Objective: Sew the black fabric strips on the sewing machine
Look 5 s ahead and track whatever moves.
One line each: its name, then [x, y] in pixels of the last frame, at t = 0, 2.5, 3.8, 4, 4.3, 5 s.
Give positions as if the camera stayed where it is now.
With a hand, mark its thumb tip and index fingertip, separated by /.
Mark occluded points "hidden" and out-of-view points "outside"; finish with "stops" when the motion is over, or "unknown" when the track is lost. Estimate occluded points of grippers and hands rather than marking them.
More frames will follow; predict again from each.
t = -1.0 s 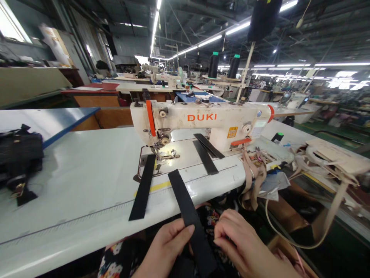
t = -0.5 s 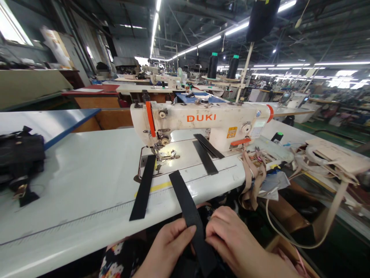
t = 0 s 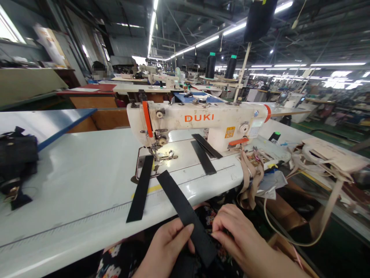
black fabric strip: [186, 215] [177, 219] [176, 225] stops
right hand: [215, 231]/[220, 241] [186, 214]/[188, 224] [182, 211]/[183, 217] [183, 209]/[183, 219] [196, 191]/[195, 200] [187, 207]/[186, 219]

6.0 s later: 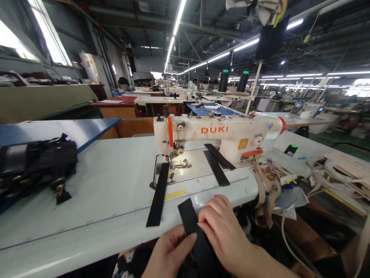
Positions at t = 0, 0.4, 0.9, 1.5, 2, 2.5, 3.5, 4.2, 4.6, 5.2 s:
black zippered fabric panel: hidden hidden hidden hidden hidden [186, 272] [177, 271] [175, 271] hidden hidden
left hand: [202, 232]/[196, 251] [199, 231]/[192, 255] [202, 237]/[196, 258] [204, 240]/[198, 260] [201, 237]/[198, 257] [199, 232]/[193, 253] [198, 226]/[194, 242] [197, 224]/[194, 239] unknown
right hand: [202, 222]/[201, 234] [215, 205]/[215, 215] [200, 217]/[199, 229] [196, 219]/[195, 225] [213, 212]/[219, 227] [207, 236]/[205, 247] [209, 238]/[208, 248] [217, 246]/[216, 254] [208, 238]/[206, 252] [208, 239]/[206, 249]

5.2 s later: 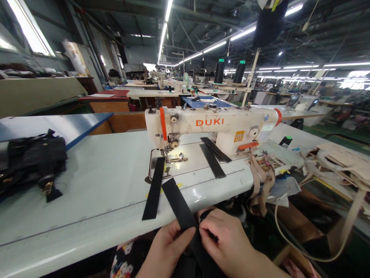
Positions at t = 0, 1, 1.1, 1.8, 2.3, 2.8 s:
black fabric strip: [189, 224] [189, 227] [185, 223] [206, 189] [204, 194] [199, 186]
black zippered fabric panel: hidden [178, 264] [178, 263] [135, 260] [138, 263] [171, 267]
left hand: [201, 230]/[202, 237] [196, 222]/[193, 236] [193, 220]/[189, 239] [166, 199]/[163, 220] [162, 192]/[155, 215] [160, 223]/[171, 227]
right hand: [204, 230]/[201, 239] [222, 232]/[223, 245] [233, 220]/[234, 232] [215, 193]/[213, 193] [221, 195]/[218, 184] [188, 264]/[181, 267]

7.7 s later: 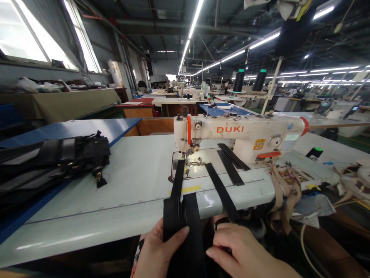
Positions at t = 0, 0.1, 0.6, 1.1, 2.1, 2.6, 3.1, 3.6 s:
black zippered fabric panel: [184, 236] [185, 236] [184, 236] [180, 231] [177, 231] [176, 229] stops
left hand: [191, 225]/[187, 215] [192, 225]/[188, 215] [191, 224]/[185, 212] [188, 218]/[184, 212] [190, 225]/[187, 219] [192, 225]/[187, 221] [191, 223]/[188, 220] [188, 221]/[184, 214]
right hand: [213, 244]/[223, 255] [211, 239]/[217, 249] [213, 218]/[213, 231] [202, 243]/[205, 248] [218, 210]/[215, 220] [205, 233]/[204, 243] [203, 232]/[204, 241] [214, 226]/[217, 237]

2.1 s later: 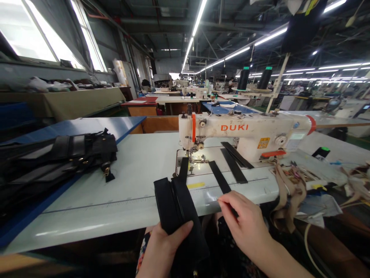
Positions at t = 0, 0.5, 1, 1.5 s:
right hand: [221, 206]/[218, 216] [208, 229]/[207, 237] [207, 228]/[207, 235] [217, 222]/[220, 233]

